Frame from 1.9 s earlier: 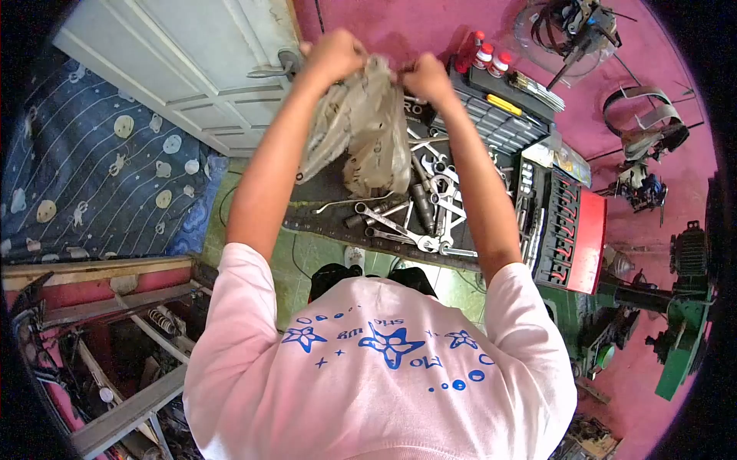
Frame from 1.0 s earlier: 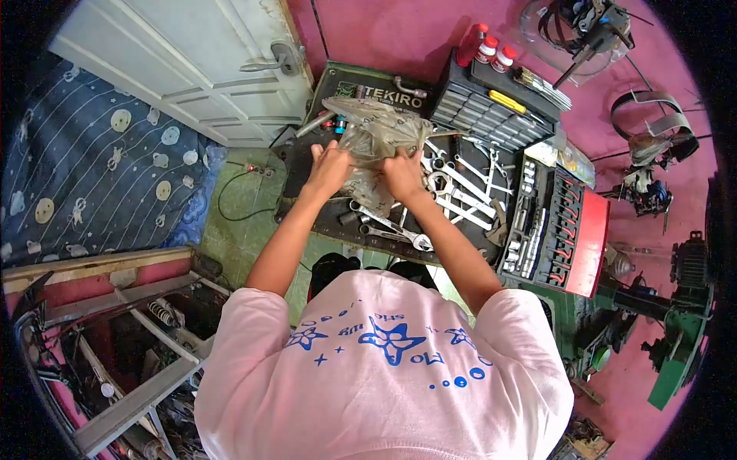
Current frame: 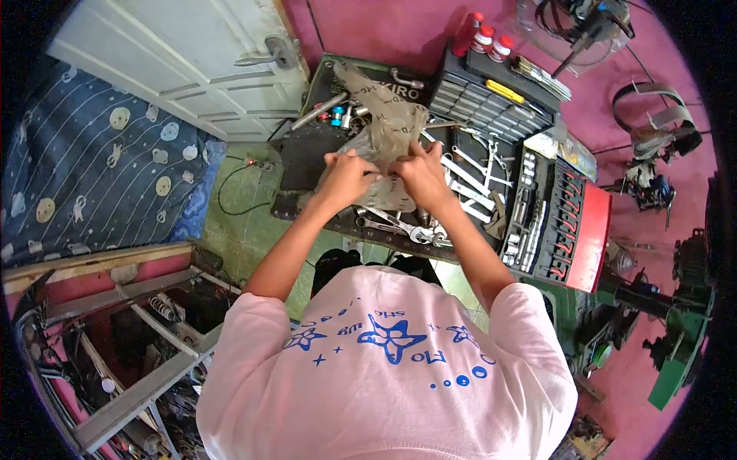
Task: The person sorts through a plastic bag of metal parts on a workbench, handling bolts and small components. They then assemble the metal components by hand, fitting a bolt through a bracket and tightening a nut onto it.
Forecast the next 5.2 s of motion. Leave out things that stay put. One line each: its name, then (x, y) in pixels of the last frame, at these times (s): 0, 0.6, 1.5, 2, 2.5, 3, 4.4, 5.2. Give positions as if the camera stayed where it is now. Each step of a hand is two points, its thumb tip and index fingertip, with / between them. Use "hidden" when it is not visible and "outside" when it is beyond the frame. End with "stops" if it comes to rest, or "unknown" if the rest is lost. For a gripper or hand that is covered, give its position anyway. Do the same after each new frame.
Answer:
translucent plastic bag: (386, 136) (465, 177) (470, 166) (471, 165) (480, 170) (476, 181) stops
thick dark cylindrical driver: (419, 201) (419, 201) (419, 201) (419, 201) (419, 201) (419, 201) (426, 210) (492, 176)
left hand: (377, 180)/(377, 175) (435, 133)/(434, 130) (451, 146)/(454, 141) (430, 171)/(440, 169) (450, 167)/(454, 161) (421, 189)/(426, 187) (409, 203)/(416, 194) (470, 176)/(482, 165)
right hand: (408, 175)/(395, 171) (504, 162)/(508, 155) (497, 180)/(504, 173) (466, 219)/(468, 210) (479, 217)/(479, 211) (448, 223)/(451, 216) (428, 233)/(435, 216) (497, 198)/(500, 182)

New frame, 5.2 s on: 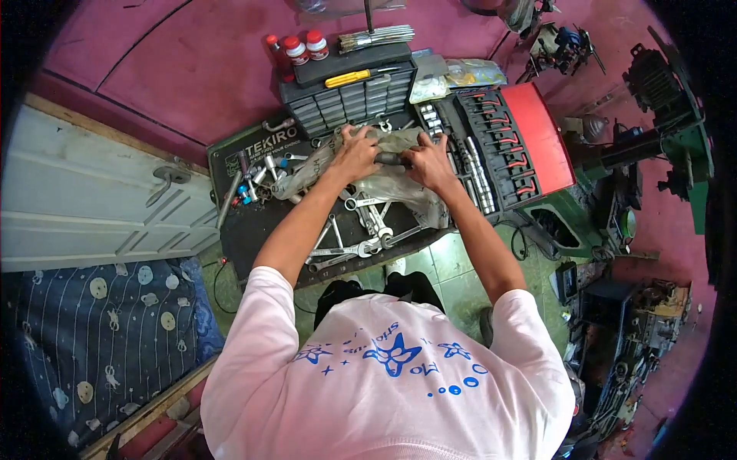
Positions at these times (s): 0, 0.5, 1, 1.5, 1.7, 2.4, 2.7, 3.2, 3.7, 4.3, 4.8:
thick dark cylindrical driver: (390, 158) (383, 138) (382, 144) stops
chrome socket extension: hidden hidden hidden hidden hidden (307, 196) (310, 199) (326, 196) (351, 169) (388, 166) (399, 158)
left hand: (376, 168)/(380, 151) (369, 150)/(367, 138) (367, 151)/(367, 145) (360, 149)/(364, 145) (338, 164)/(340, 159) (316, 222)/(312, 213) (319, 221)/(317, 210) (329, 216)/(331, 207) (352, 192)/(358, 183) (385, 178)/(389, 169) (399, 172)/(396, 162)
right hand: (412, 171)/(404, 156) (403, 152)/(395, 136) (401, 152)/(394, 140) (383, 154)/(379, 151) (359, 172)/(358, 168) (330, 217)/(321, 212) (329, 214)/(324, 211) (346, 209)/(337, 208) (374, 185)/(365, 185) (403, 174)/(396, 172) (416, 167)/(405, 163)

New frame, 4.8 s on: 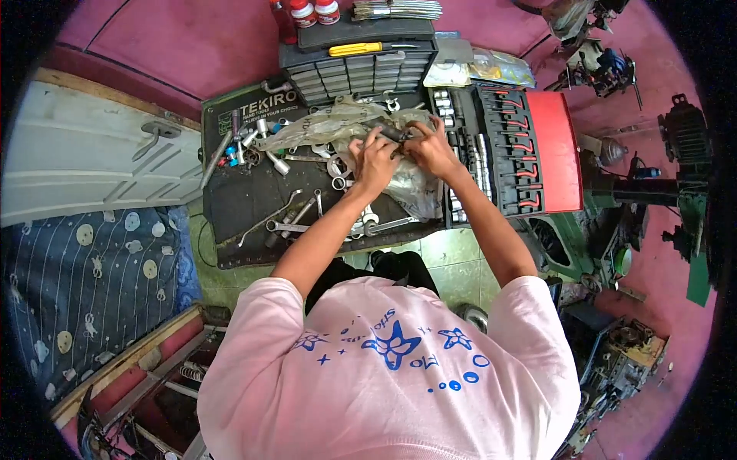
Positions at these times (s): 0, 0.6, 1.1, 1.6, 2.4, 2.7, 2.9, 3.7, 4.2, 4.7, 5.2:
chrome socket extension: (400, 143) (385, 139) stops
dull steel socket tube: (299, 214) hidden hidden hidden (286, 220) (288, 219) (285, 224) (292, 211) (362, 152) (390, 150) (391, 149)
left hand: (398, 158)/(396, 147) (361, 163)/(362, 158) (278, 216)/(277, 213) (282, 221)/(283, 216) (282, 227)/(283, 223) (283, 224)/(284, 220) (278, 230)/(277, 224) (276, 226)/(277, 216) (327, 154)/(339, 143) (358, 142)/(376, 138) (367, 143)/(373, 143)
right hand: (417, 156)/(405, 149) (378, 168)/(371, 160) (299, 213)/(295, 210) (304, 214)/(291, 211) (301, 213)/(295, 214) (302, 215)/(296, 212) (303, 217)/(293, 212) (318, 205)/(312, 198) (390, 159)/(384, 149) (414, 165)/(411, 153) (414, 165)/(413, 159)

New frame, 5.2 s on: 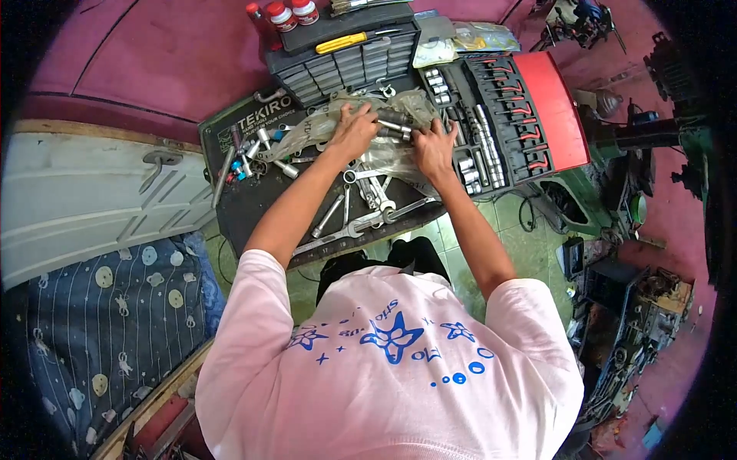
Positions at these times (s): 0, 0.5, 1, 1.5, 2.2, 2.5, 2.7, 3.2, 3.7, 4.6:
slim chrome extension bar: (328, 215) (328, 215) (328, 215) (333, 210) (323, 186) (355, 148) (377, 134) (397, 126) (401, 126) hidden
left hand: (369, 133)/(376, 131) (369, 132)/(374, 131) (316, 189)/(318, 184) (321, 229)/(321, 224) (306, 203)/(308, 198) (335, 164)/(340, 159) (358, 141)/(368, 138) (384, 123)/(390, 121) (381, 122)/(387, 123) (225, 164)/(229, 160)
right hand: (419, 146)/(418, 140) (417, 142)/(415, 141) (351, 199)/(341, 196) (339, 212)/(327, 210) (337, 196)/(328, 191) (369, 162)/(357, 152) (395, 145)/(385, 135) (414, 132)/(409, 125) (411, 129)/(408, 125) (242, 157)/(232, 154)

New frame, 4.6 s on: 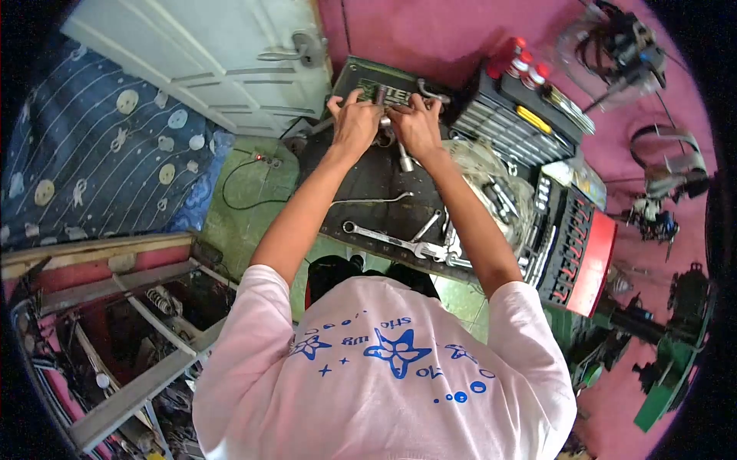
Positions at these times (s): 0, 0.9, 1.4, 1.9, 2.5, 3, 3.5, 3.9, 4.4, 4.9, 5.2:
long steel tube: hidden (337, 111) (387, 108) (480, 173) (495, 196) stops
left hand: (375, 112)/(380, 111) (331, 117)/(336, 109) (375, 115)/(385, 107) (469, 176)/(480, 173) (487, 194)/(494, 197) (490, 192)/(497, 193) (495, 192)/(498, 193) (486, 172)/(488, 169) (371, 122)/(373, 117) (338, 126)/(340, 118) (340, 125)/(341, 116)
right hand: (394, 120)/(388, 110) (352, 107)/(344, 103) (408, 116)/(399, 106) (494, 190)/(491, 180) (502, 215)/(502, 202) (505, 210)/(506, 204) (508, 211)/(506, 204) (493, 182)/(491, 174) (387, 128)/(382, 118) (351, 122)/(343, 112) (353, 124)/(348, 118)

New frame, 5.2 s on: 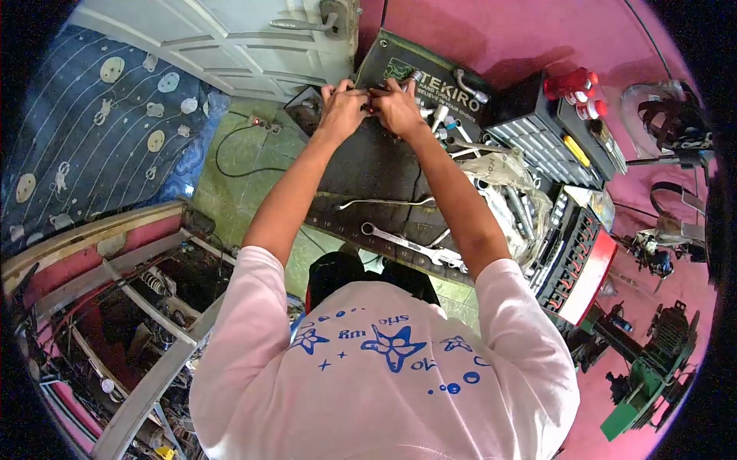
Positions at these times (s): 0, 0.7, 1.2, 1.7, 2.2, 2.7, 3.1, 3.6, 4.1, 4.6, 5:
small red and black fittings: (368, 108) (402, 90) (487, 169) (519, 226) (514, 234) (525, 226) stops
left hand: (365, 111)/(368, 101) (393, 93)/(399, 83) (478, 171)/(489, 163) (511, 225)/(522, 222) (506, 235)/(518, 230) (518, 223)/(529, 219) (517, 223)/(527, 222) (517, 214)/(524, 213) (474, 167)/(479, 167) (389, 124)/(394, 122) (377, 122)/(383, 113)
right hand: (380, 111)/(374, 103) (411, 100)/(406, 85) (487, 178)/(492, 167) (518, 233)/(524, 226) (514, 244)/(521, 236) (524, 232)/(529, 225) (524, 233)/(529, 225) (525, 223)/(527, 217) (489, 180)/(488, 173) (409, 128)/(409, 126) (395, 127)/(397, 118)

